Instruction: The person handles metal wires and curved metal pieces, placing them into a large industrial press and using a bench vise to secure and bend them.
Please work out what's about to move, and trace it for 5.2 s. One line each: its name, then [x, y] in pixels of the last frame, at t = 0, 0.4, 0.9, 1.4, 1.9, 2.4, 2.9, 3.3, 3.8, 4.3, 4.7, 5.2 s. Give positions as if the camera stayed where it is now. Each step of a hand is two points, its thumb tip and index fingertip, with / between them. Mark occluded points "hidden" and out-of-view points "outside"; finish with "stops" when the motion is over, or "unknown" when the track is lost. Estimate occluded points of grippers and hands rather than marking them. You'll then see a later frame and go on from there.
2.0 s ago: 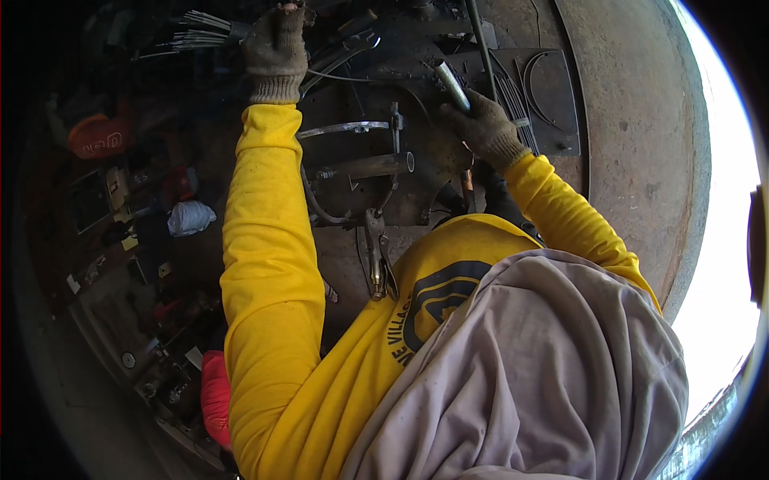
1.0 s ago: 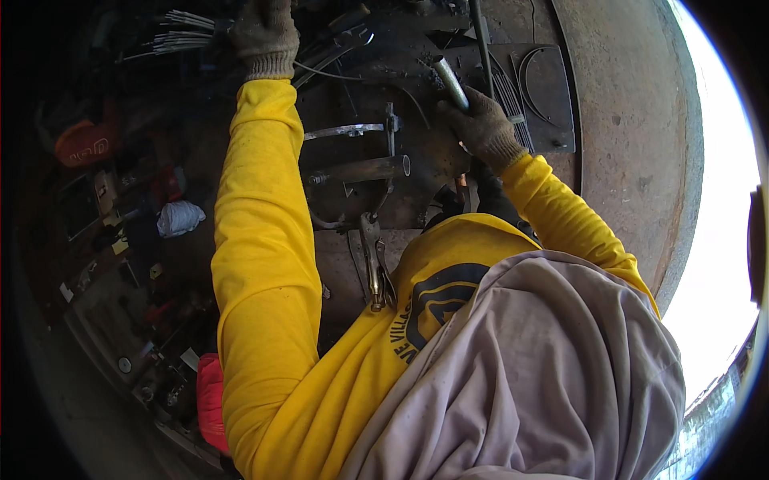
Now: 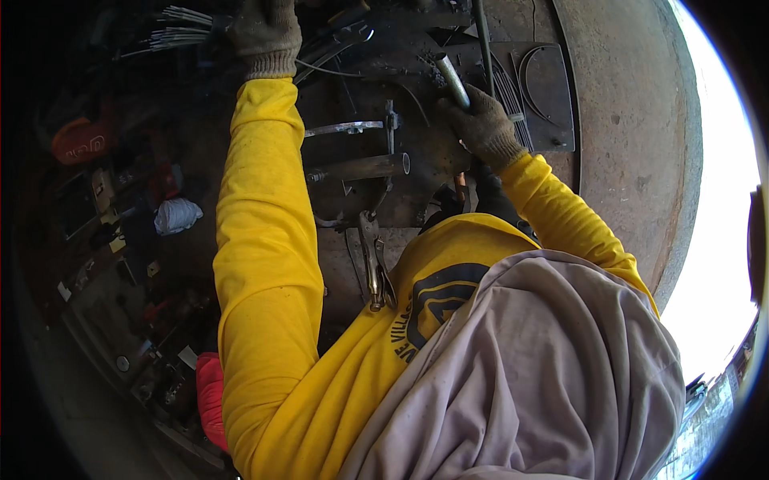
curved metal rod: [320, 70] [320, 69] [295, 75] [354, 104] [391, 175] [344, 223] [315, 208] [292, 196] [265, 182] [293, 94] [306, 97] [308, 98]
short silver metal pipe: [453, 82] [453, 82] [495, 98] [520, 100] [530, 132] [530, 132] [530, 132] [530, 132] [530, 132] [530, 132] hidden hidden
left hand: outside outside outside [179, 63]/[217, 50] [191, 148]/[216, 135] [186, 200]/[190, 197] [276, 328]/[253, 337] [273, 313]/[269, 291] [224, 229]/[223, 201] [257, 120]/[265, 102] [263, 120]/[272, 104] [268, 130]/[276, 116]
right hand: [437, 106]/[446, 95] [437, 106]/[448, 95] [481, 119]/[484, 106] [530, 114]/[529, 109] [537, 110]/[550, 91] [443, 180]/[414, 173] [491, 253]/[463, 250] [438, 291]/[423, 276] [377, 185]/[345, 169] [356, 94]/[345, 79] [367, 96]/[359, 88] [369, 98]/[350, 89]

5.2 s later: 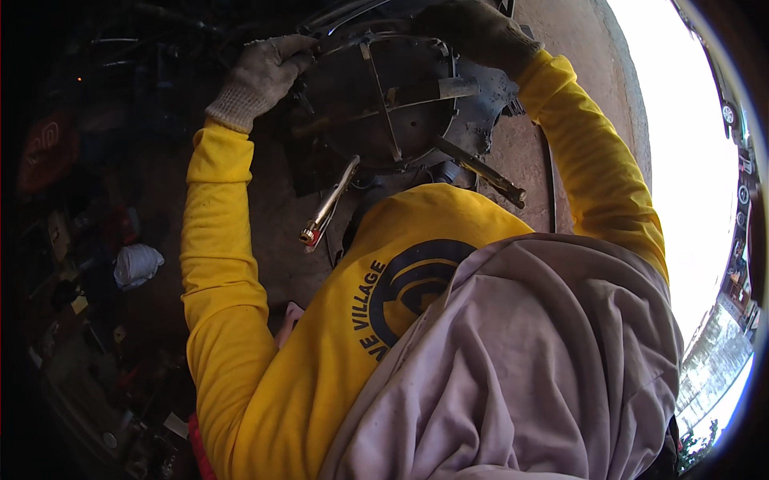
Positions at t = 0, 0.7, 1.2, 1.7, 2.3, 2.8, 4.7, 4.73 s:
curved metal rod: [367, 26] [368, 28] [373, 30] [386, 32] [385, 39] [377, 30] [364, 41] [366, 39]
left hand: [307, 62]/[317, 50] [312, 55]/[321, 42] [316, 56]/[324, 44] [351, 49]/[359, 30] [356, 39]/[359, 39] [350, 38]/[350, 31] [311, 67]/[318, 47] [314, 63]/[319, 43]
right hand: [435, 29]/[412, 23] [440, 28]/[421, 23] [440, 33]/[420, 28] [433, 35]/[423, 28] [404, 31]/[393, 35] [409, 22]/[387, 18] [435, 34]/[410, 23] [435, 32]/[410, 20]

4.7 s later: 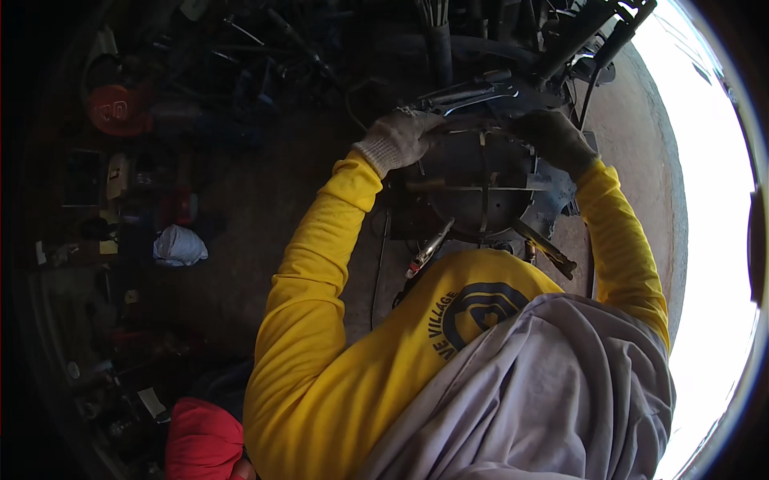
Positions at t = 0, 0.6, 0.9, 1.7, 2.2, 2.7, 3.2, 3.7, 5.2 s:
curved metal rod: [476, 128] [410, 85] [335, 95] [201, 203] [171, 159] [177, 92] [187, 60] [185, 64] [190, 10]
steel bench vise handle: hidden hidden hidden hidden hidden hidden [254, 34] [236, 32] [236, 46]
left hand: [434, 136]/[439, 121] [359, 121]/[379, 89] [288, 177]/[291, 133] [180, 209]/[196, 190] [135, 162]/[142, 149] [135, 102]/[141, 98] [149, 70]/[156, 60] [151, 77]/[155, 71] outside
right hand: [525, 134]/[509, 121] [512, 85]/[506, 73] [528, 74]/[464, 72] [258, 169]/[252, 148] [198, 110]/[200, 101] [240, 82]/[245, 80] [237, 52]/[240, 60] [238, 30]/[255, 24] [211, 66]/[218, 60]

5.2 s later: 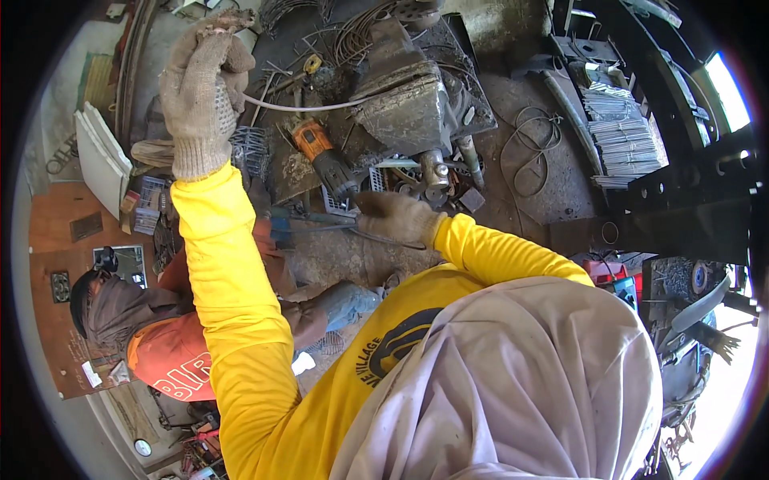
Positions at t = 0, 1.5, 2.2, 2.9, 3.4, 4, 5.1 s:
curved metal rod: [300, 109] [290, 115] [290, 123] [286, 111] [292, 97] [274, 101] [293, 124]
steel bench vise handle: [415, 192] [408, 194] [398, 189] [455, 163] [462, 169] [464, 198] [449, 239]
left hand: [218, 38]/[231, 22] [201, 54]/[220, 49] [221, 41]/[236, 59] [222, 26]/[236, 31] [227, 2]/[238, 13] [203, 48]/[234, 35] [163, 49]/[200, 31]
right hand: [364, 229]/[358, 200] [393, 189]/[390, 189] [415, 167]/[408, 167] [407, 181]/[421, 110] [485, 176]/[491, 161] [476, 201]/[481, 198] [476, 214]/[472, 201]

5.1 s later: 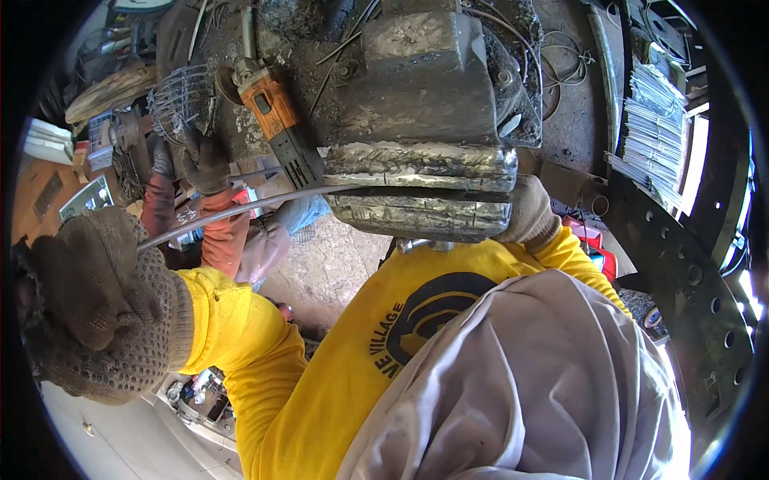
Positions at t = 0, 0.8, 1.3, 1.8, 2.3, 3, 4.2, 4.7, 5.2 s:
curved metal rod: [234, 210] [218, 212] [167, 204] [179, 161] [179, 161] [179, 161] [191, 126] [196, 151] [237, 108]
steel bench vise handle: [439, 245] [462, 200] [460, 181] [471, 215] [461, 207] [472, 218] stops
right hand: [474, 225]/[474, 205] [474, 209]/[479, 196] [473, 193]/[476, 170] [472, 193]/[473, 175] [471, 201]/[461, 188] [658, 148]/[654, 116] [165, 125]/[82, 88] [138, 182]/[104, 108] [171, 77]/[157, 26]

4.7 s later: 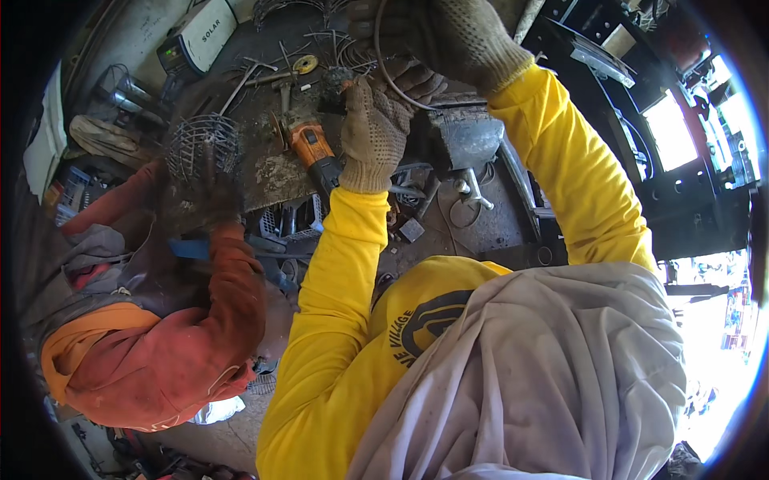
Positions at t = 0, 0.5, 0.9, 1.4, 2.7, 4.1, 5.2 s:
curved metal rod: [380, 58] [386, 66] [384, 75] [389, 78] [396, 66] [376, 84] [399, 72]
steel bench vise handle: [477, 199] [477, 199] [477, 199] [477, 199] [477, 199] [477, 193] [536, 157]
left hand: [344, 80]/[401, 60] [405, 98]/[399, 74] [412, 97]/[392, 72] [407, 95]/[387, 73] [397, 58]/[412, 77] outside/[371, 7] outside/[401, 11]
right hand: [373, 34]/[362, 8] [369, 33]/[366, 14] [380, 31]/[359, 6] outside [380, 16]/[395, 2] [497, 179]/[485, 182] [489, 179]/[477, 140]

